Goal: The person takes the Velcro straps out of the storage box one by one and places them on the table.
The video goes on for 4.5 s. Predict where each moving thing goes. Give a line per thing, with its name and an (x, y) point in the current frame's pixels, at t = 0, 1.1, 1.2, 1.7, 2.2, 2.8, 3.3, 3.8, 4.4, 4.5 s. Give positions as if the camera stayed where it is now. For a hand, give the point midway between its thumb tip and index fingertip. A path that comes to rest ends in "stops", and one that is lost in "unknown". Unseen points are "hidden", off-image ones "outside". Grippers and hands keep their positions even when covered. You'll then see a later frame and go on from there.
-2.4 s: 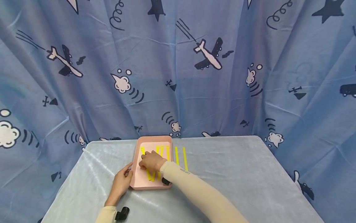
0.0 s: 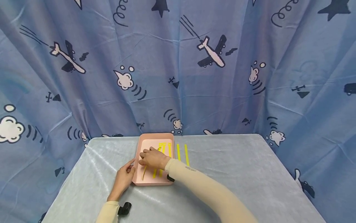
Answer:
yellow Velcro strap: (147, 163) (150, 152) (151, 152) (156, 148) (164, 150) (173, 144) (179, 148) (188, 153) (194, 156) (195, 157)
right hand: (150, 164) (153, 155) (154, 154) (160, 150) (169, 145) (179, 137) (186, 139) (195, 142) (200, 146) (201, 147)

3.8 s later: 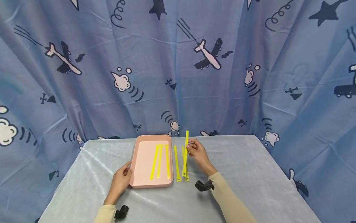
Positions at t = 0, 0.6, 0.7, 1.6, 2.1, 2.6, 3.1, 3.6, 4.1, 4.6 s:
yellow Velcro strap: (186, 154) (191, 158) (192, 158) (193, 161) stops
right hand: (193, 143) (197, 147) (198, 148) (200, 152) (199, 154) (200, 154) (199, 152) (195, 153) (187, 151) (181, 151)

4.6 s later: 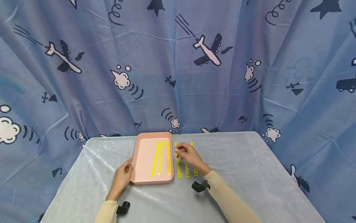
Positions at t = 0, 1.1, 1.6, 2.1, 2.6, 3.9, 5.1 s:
yellow Velcro strap: (155, 159) (155, 159) (155, 159) (155, 159) (155, 159) (155, 160) (154, 151)
right hand: (181, 149) (164, 152) (158, 156) (158, 158) (159, 160) (157, 163) (158, 155)

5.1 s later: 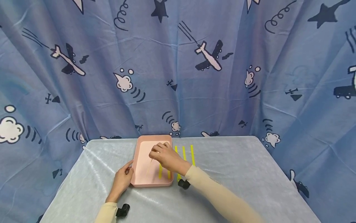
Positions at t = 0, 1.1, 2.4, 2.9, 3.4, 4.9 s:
yellow Velcro strap: (155, 154) (167, 153) (182, 156) (187, 157) (194, 158) (202, 161)
right hand: (159, 158) (170, 151) (187, 149) (193, 149) (200, 150) (208, 153)

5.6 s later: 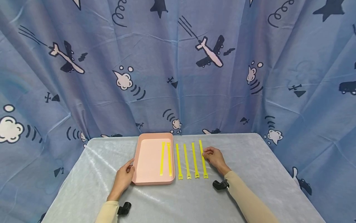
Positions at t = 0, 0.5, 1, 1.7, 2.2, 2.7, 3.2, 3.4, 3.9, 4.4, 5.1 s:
right hand: (209, 152) (210, 152) (209, 153) (197, 156) (192, 158) (185, 156) (179, 154) (176, 155) (168, 158) (165, 160) (165, 161)

